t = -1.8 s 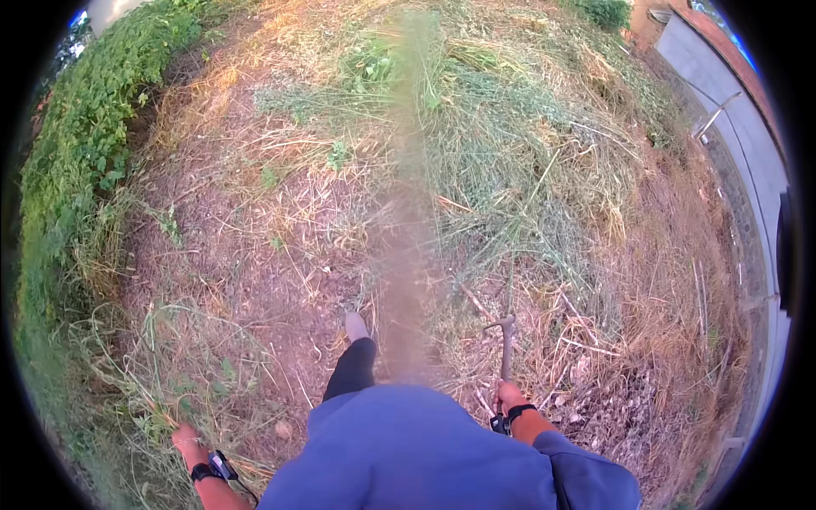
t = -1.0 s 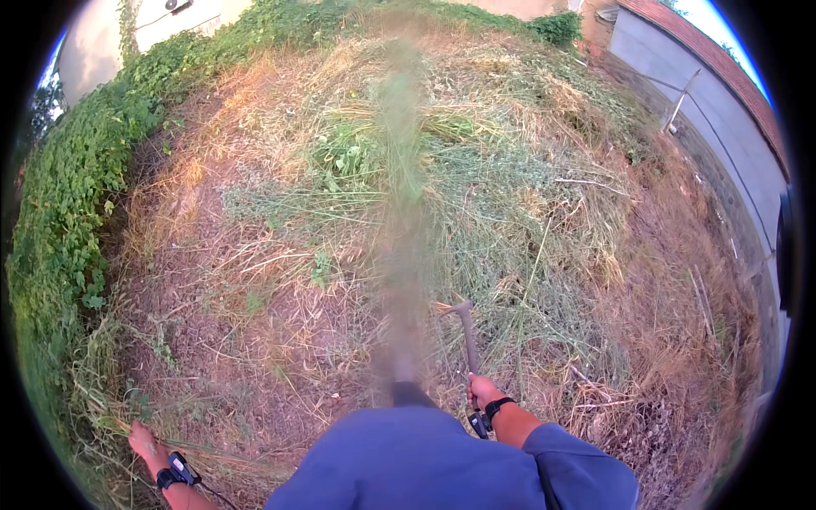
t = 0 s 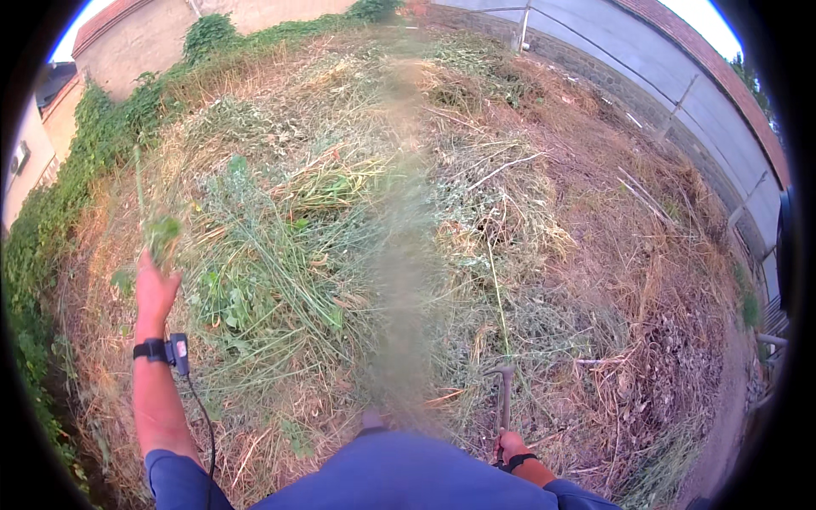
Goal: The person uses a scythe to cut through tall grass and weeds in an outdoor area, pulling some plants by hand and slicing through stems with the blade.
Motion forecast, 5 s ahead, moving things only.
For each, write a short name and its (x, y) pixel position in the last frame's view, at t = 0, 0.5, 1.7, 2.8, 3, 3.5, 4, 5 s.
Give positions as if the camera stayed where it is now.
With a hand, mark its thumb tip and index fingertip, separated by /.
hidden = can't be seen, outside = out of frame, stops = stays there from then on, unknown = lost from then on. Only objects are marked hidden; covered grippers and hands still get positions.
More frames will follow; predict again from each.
long-handled sickle: (506, 395) (517, 427) (529, 419) (386, 425) (375, 420) (310, 432) (284, 480) outside
left hand: (174, 274)/(149, 252) (323, 349)/(322, 341) (361, 507)/(352, 501) outside outside outside outside outside
right hand: (499, 429)/(497, 437) (504, 455)/(497, 461) (534, 442)/(533, 452) (423, 439)/(431, 448) (408, 427)/(415, 435) (339, 424)/(350, 430) (306, 468)/(316, 471) outside

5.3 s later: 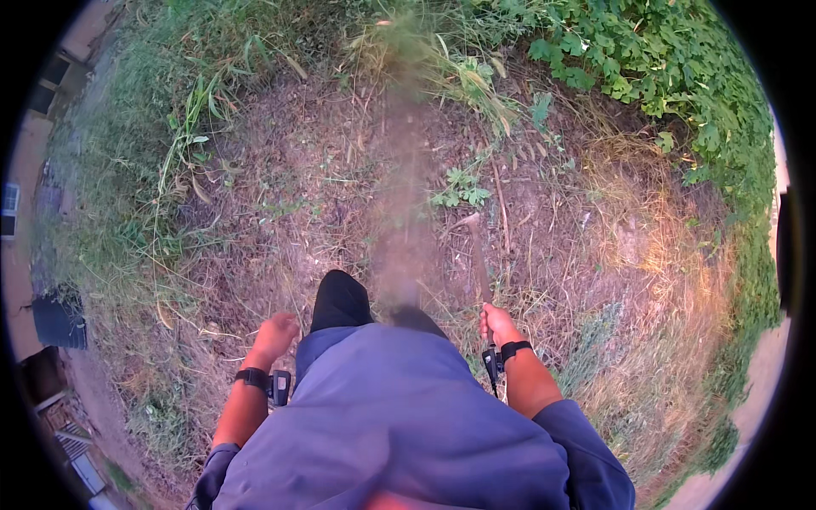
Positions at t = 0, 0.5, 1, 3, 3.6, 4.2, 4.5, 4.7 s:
long-handled sickle: (481, 258) (467, 214) (397, 123) (380, 93) (374, 77) (362, 48) (348, 11) outside
left hand: (294, 327)/(289, 317) (280, 203)/(281, 202) (272, 156)/(276, 157) (264, 112)/(264, 120) (264, 97)/(267, 104) (268, 80)/(271, 86) (267, 66)/(269, 72) (265, 61)/(267, 66)
right hand: (485, 304)/(484, 317) (467, 258)/(465, 270) (412, 164)/(414, 173) (373, 112)/(372, 112) (371, 103)/(373, 107) (393, 76)/(404, 82) (377, 42)/(387, 50) (369, 14)/(379, 23)

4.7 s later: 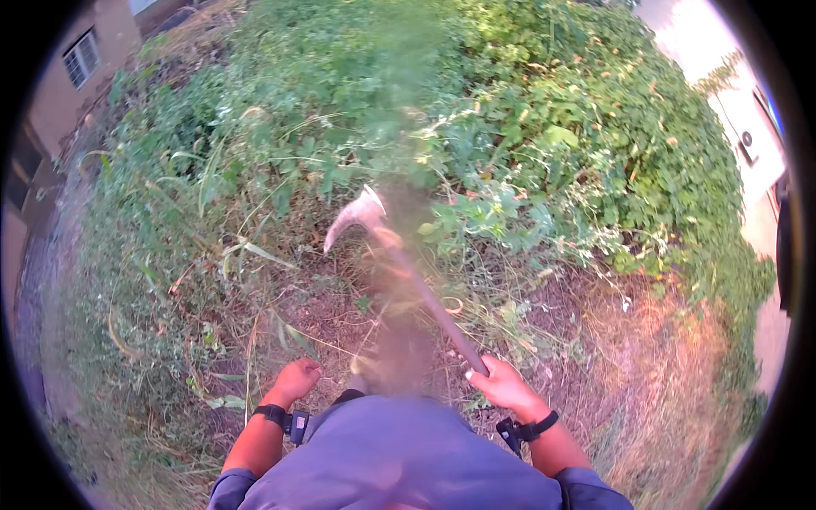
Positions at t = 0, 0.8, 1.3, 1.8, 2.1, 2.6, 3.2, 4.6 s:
long-handled sickle: (418, 280) (612, 317) (589, 337) (602, 314) (606, 280) (592, 314) (582, 349) (470, 312)
broad-leaved trailing vine: hidden hidden hidden hidden hidden (438, 157) (438, 157) (384, 321)
left hand: (321, 373)/(319, 368) (330, 365)/(327, 358) (351, 373)/(346, 367) (356, 372)/(351, 367) (372, 313)/(370, 305) (434, 181)/(427, 167) (439, 198)/(419, 188) (344, 346)/(345, 353)
right hand: (471, 377)/(477, 376) (564, 386)/(564, 393) (551, 393)/(550, 397) (560, 382)/(559, 390) (561, 364)/(560, 371) (542, 395)/(540, 403) (521, 421)/(517, 429) (492, 405)/(495, 406)

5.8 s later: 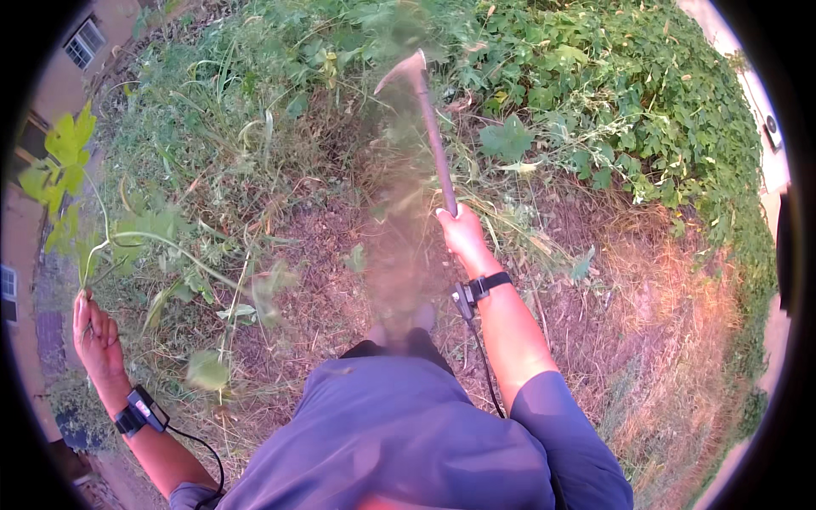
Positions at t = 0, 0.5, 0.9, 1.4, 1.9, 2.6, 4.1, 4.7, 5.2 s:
long-handled sickle: (433, 131) (458, 103) (469, 98) (472, 160) (462, 208) (546, 185) (417, 191) (599, 336) (577, 408)
broad-leaved trailing vine: (115, 238) (46, 380) (69, 286) (250, 83) (387, 127) (332, 168) (286, 262) (441, 470) outside
right hand: (441, 212)/(444, 217) (454, 178)/(457, 188) (469, 170)/(476, 179) (489, 242)/(493, 251) (493, 316)/(505, 324) (532, 296)/(534, 304) (467, 279)/(474, 277) (566, 390)/(566, 396) (549, 444)/(550, 449)

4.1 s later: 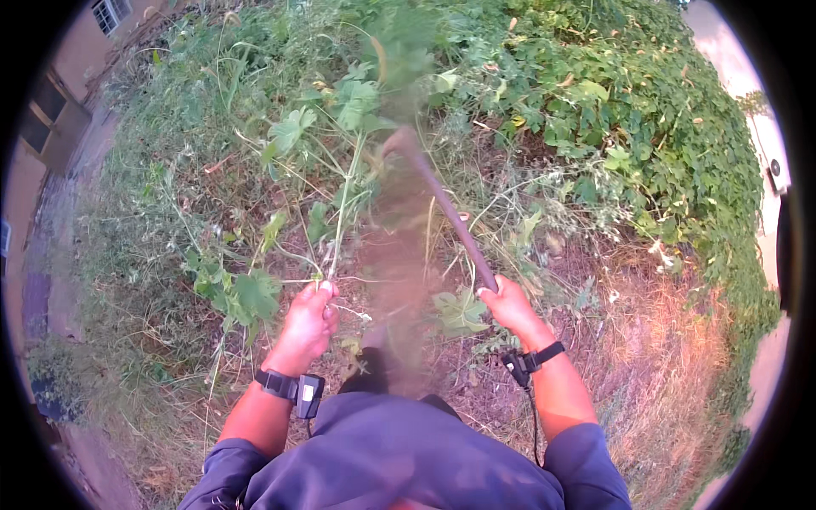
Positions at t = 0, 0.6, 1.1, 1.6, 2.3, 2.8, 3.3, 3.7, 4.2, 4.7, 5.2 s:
long-handled sickle: (444, 201) (598, 361) (570, 430) (538, 476) (518, 488) (494, 505) outside outside (510, 501) (529, 472) (535, 439)
broad-leaved trailing vine: (325, 249) (401, 412) (367, 503) outside outside outside hidden hidden hidden hidden hidden
left hand: (328, 285)/(332, 293) (368, 436)/(373, 439) outside outside unknown
right hand: (482, 293)/(488, 292) (562, 411)/(561, 417) (539, 464)/(539, 469) (516, 502)/(518, 505) (516, 509)/outside outside outside outside outside (523, 496)/(523, 501) (522, 471)/(522, 478)

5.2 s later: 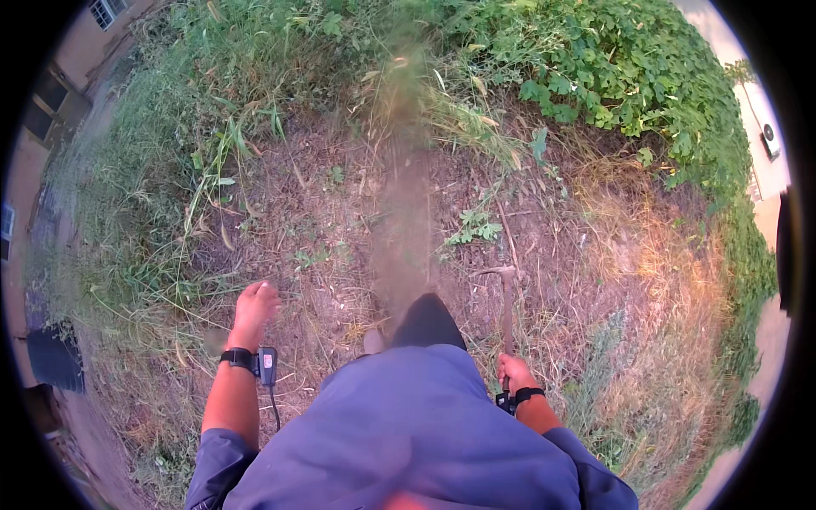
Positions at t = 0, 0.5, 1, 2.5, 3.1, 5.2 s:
long-handled sickle: (507, 309) (510, 252) (508, 235) (508, 218) (525, 246) (578, 382)
branching green weed stem: hidden hidden (390, 34) (378, 16) (389, 16) (569, 390)
left hand: (267, 285)/(270, 283) (326, 134)/(327, 142) (390, 55)/(387, 61) (375, 32)/(381, 32) (372, 32)/(379, 33) (492, 369)/(503, 376)
right hand: (499, 354)/(501, 363) (501, 290)/(504, 295) (499, 270)/(500, 275) (496, 247)/(497, 250) (510, 286)/(511, 289) (559, 411)/(559, 418)

